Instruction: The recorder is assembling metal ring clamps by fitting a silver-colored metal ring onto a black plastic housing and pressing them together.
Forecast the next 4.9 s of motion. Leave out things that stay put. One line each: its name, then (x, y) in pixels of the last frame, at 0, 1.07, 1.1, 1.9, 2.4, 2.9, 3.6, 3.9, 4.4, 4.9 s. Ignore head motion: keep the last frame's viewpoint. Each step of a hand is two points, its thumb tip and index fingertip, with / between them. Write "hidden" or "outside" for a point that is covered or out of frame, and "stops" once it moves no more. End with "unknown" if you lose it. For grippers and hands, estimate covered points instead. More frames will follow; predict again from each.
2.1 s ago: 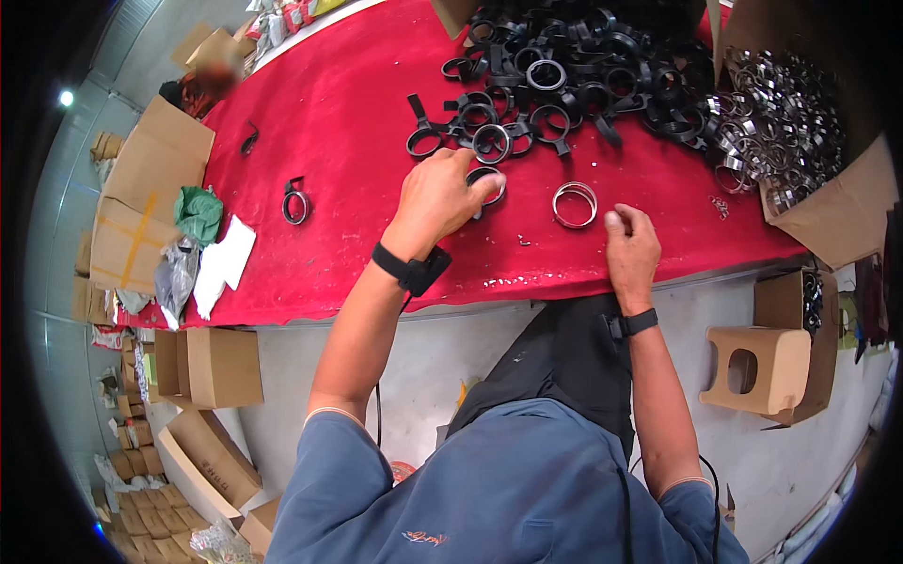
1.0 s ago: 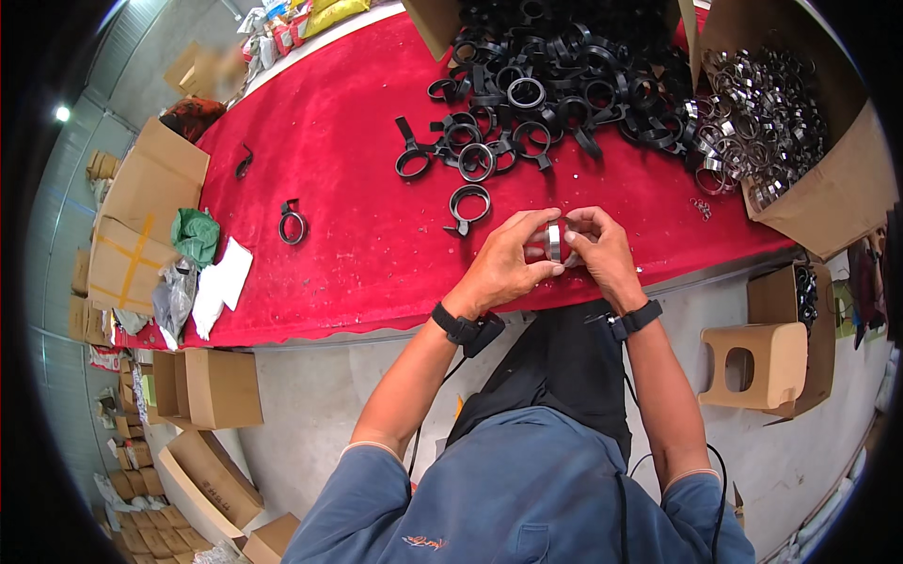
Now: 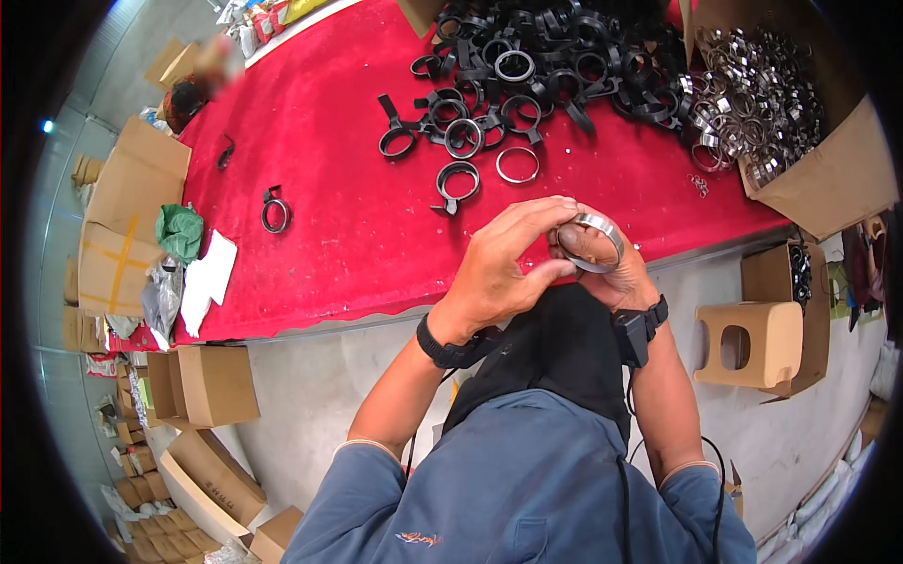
silver metal ring: (590, 243) (585, 246) (584, 250) (571, 264) (592, 261) (612, 287) (583, 258) (591, 261) (555, 265) (579, 236)
black housing with silver ring: (457, 180) (457, 180) (457, 180) (457, 180) (457, 180) (454, 176) (502, 255) (516, 261) (532, 267) (510, 254)
left hand: (567, 265)/(572, 207) (561, 284)/(549, 256) (561, 287)/(547, 257) (572, 295)/(567, 221) (469, 177)/(434, 147) (466, 193)/(441, 162) (506, 307)/(489, 197) (524, 322)/(502, 207) (526, 309)/(525, 226) (513, 298)/(497, 210)
right hand: (571, 231)/(557, 217) (638, 259)/(577, 194) (638, 263)/(579, 194) (620, 271)/(567, 209) (629, 269)/(588, 217) (661, 298)/(626, 219) (609, 306)/(602, 185) (609, 314)/(605, 194) (551, 316)/(567, 226) (565, 282)/(590, 202)

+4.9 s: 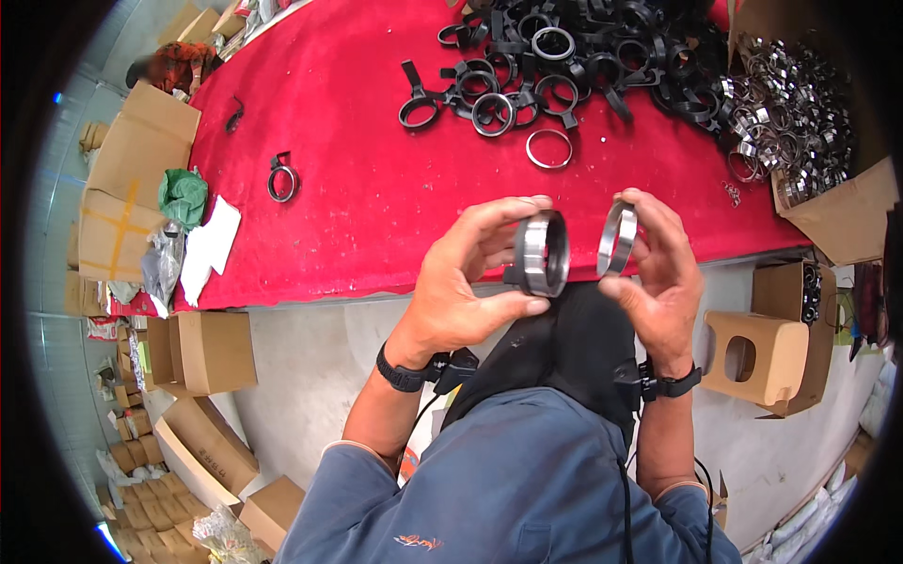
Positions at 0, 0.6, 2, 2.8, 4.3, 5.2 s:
silver metal ring: (617, 240) (613, 228) (598, 191) (585, 193) (595, 267) (603, 256)
black housing with silver ring: (542, 254) (448, 208) (315, 138) (288, 169) stops
black housing with silver ring: (282, 183) (282, 183) hidden (245, 173) (237, 197) (237, 197)
black plastic housing with handle: (418, 113) (418, 113) (418, 113) (418, 113) (473, 222) (543, 326)
left hand: (540, 302)/(532, 203) (398, 199)/(469, 182) (307, 138)/(314, 144) (281, 158)/(270, 157) (466, 260)/(469, 170) (522, 370)/(555, 275)
right hand: (596, 288)/(632, 204) (615, 255)/(626, 196) (605, 199)/(608, 169) (591, 203)/(598, 170) (620, 317)/(596, 211) (652, 233)/(601, 218)

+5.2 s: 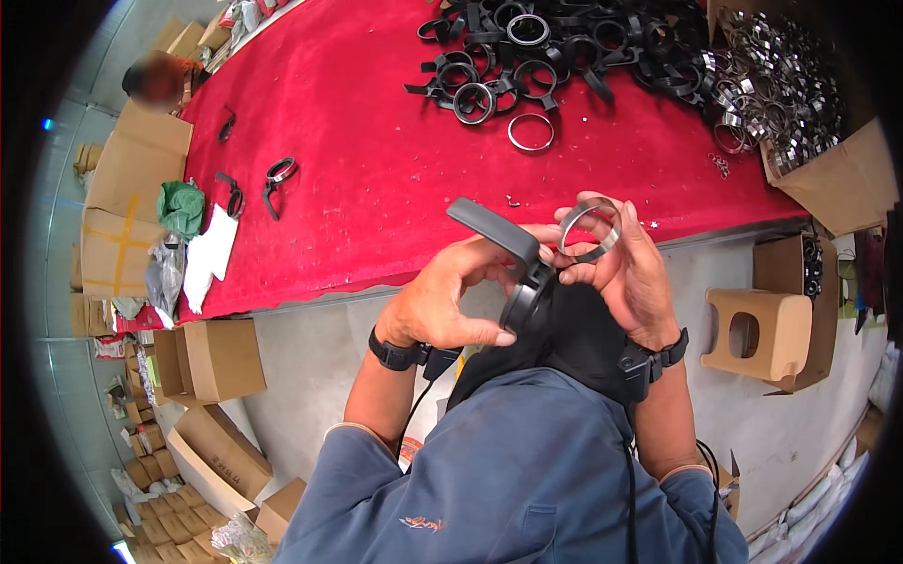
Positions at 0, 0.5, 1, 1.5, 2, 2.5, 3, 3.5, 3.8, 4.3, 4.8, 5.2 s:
silver metal ring: (588, 230) (570, 247) (558, 252) (634, 236) (609, 244) (567, 267) (554, 276) (546, 246) (571, 272) (579, 259) (540, 241) (420, 195)
black plastic housing with handle: (528, 299) (525, 296) (493, 264) (504, 260) (520, 257) (535, 275) (528, 278) (532, 246) (569, 268) (588, 250) (544, 234) (307, 152)
left hand: (512, 346)/(540, 249) (497, 340)/(540, 250) (442, 281)/(520, 227) (494, 292)/(510, 213) (518, 287)/(517, 215) (527, 303)/(520, 212) (522, 317)/(524, 231) (536, 287)/(539, 227) (556, 305)/(556, 259) (588, 278)/(545, 264) (526, 248)/(514, 231) (338, 155)/(305, 131)
right hand: (636, 203)/(584, 192) (578, 229)/(562, 207) (558, 284)/(551, 204) (686, 243)/(607, 190) (644, 269)/(609, 187) (546, 308)/(564, 222) (530, 318)/(544, 243) (534, 283)/(553, 218) (614, 209)/(591, 230) (622, 191)/(595, 233) (604, 188)/(568, 215) (631, 188)/(607, 202)

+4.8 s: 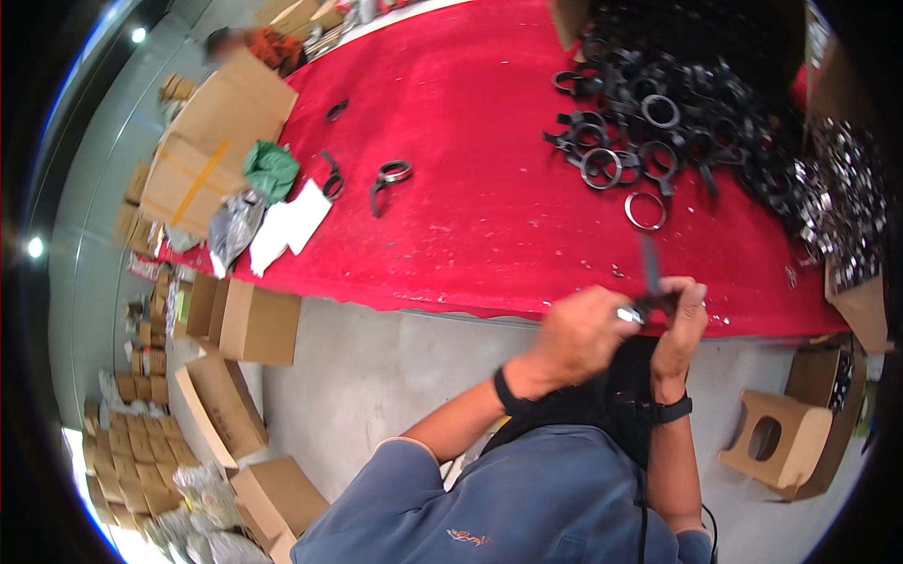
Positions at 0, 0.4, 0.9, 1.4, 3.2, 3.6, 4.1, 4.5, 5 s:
silver metal ring: (631, 313) (535, 241) (433, 175) stops
black plastic housing with handle: (639, 309) (431, 164) (433, 173) stops
black housing with silver ring: (601, 168) (601, 168) (608, 169) (651, 264) (548, 266) (457, 242) (431, 246) (392, 243) (399, 243)
left hand: (627, 318)/(620, 300) (465, 177)/(440, 145) (611, 192)/(602, 143) (652, 291)/(649, 224) (525, 252)/(541, 253) (440, 238)/(459, 243) (427, 237)/(438, 242) (389, 239)/(398, 237) (393, 244)/(396, 237)
right hand: (702, 282)/(663, 297) (719, 286)/(694, 292) (693, 272)/(688, 284) (680, 270)/(668, 275) (646, 296)/(645, 279) (654, 281)/(653, 272) stops

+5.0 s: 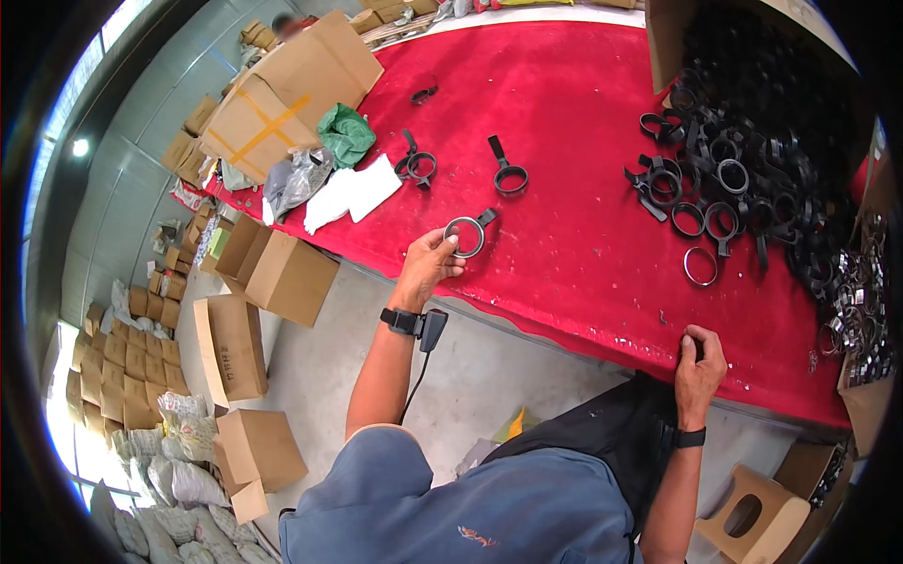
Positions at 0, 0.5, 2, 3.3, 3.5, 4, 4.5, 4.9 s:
silver metal ring: (700, 265) (700, 265) (698, 264) (689, 361) (699, 376) (704, 377) (711, 376) (713, 395)
black housing with silver ring: (464, 237) (419, 201) (461, 182) stops
black plastic housing with handle: (687, 219) (687, 219) (663, 295) (638, 341) (643, 348) (656, 365) (653, 362) (661, 377)
left hand: (454, 237)/(457, 231) (407, 206)/(408, 201) (630, 280)/(645, 299) (618, 340)/(639, 305) (619, 351)/(643, 307) (633, 374)/(658, 322) (638, 380)/(649, 321) (644, 394)/(659, 333)
right hand: (691, 338)/(692, 330) (683, 332)/(684, 323) (687, 288)/(709, 266) (728, 356)/(704, 321) (728, 391)/(705, 327) (716, 407)/(722, 333) (732, 399)/(722, 333) (752, 376)/(716, 343)

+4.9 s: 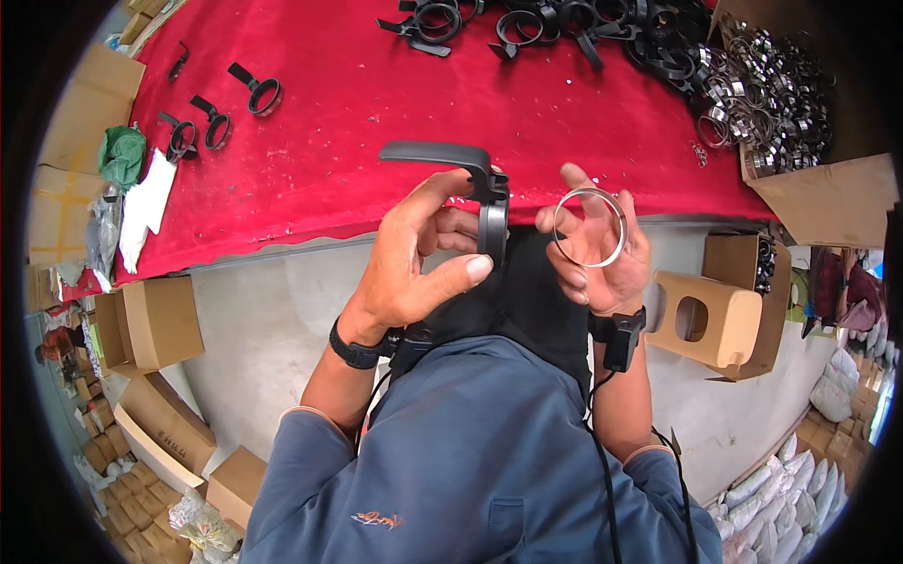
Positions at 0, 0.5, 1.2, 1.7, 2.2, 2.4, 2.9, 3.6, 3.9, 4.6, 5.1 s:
silver metal ring: (588, 227) (560, 224) (529, 232) (537, 221) (535, 238) (538, 239) (552, 226) (528, 184) (275, 116) (223, 107) (223, 107)
black plastic housing with handle: (492, 235) (506, 229) (508, 239) (519, 223) (543, 233) (547, 234) (566, 218) (536, 180) (279, 109) (226, 102) (226, 102)
silver metal ring: hidden hidden hidden hidden hidden hidden hidden hidden (530, 23) (530, 25) (478, 92)
left hand: (484, 263)/(478, 179) (502, 257)/(484, 183) (502, 276)/(506, 189) (509, 266)/(528, 188) (512, 264)/(517, 219) (541, 259)/(530, 230) (537, 192)/(523, 212) (524, 192)/(499, 185) (277, 125)/(262, 109) (521, 51)/(512, 26) (479, 118)/(455, 106)
right hand: (632, 189)/(564, 164) (598, 219)/(554, 177) (519, 270)/(532, 184) (518, 252)/(540, 183) (594, 180)/(564, 193) (606, 171)/(579, 215) (626, 164)/(586, 202) (604, 127)/(564, 163) (588, 148)/(573, 154) (717, 117)/(732, 118) (692, 129)/(725, 126)

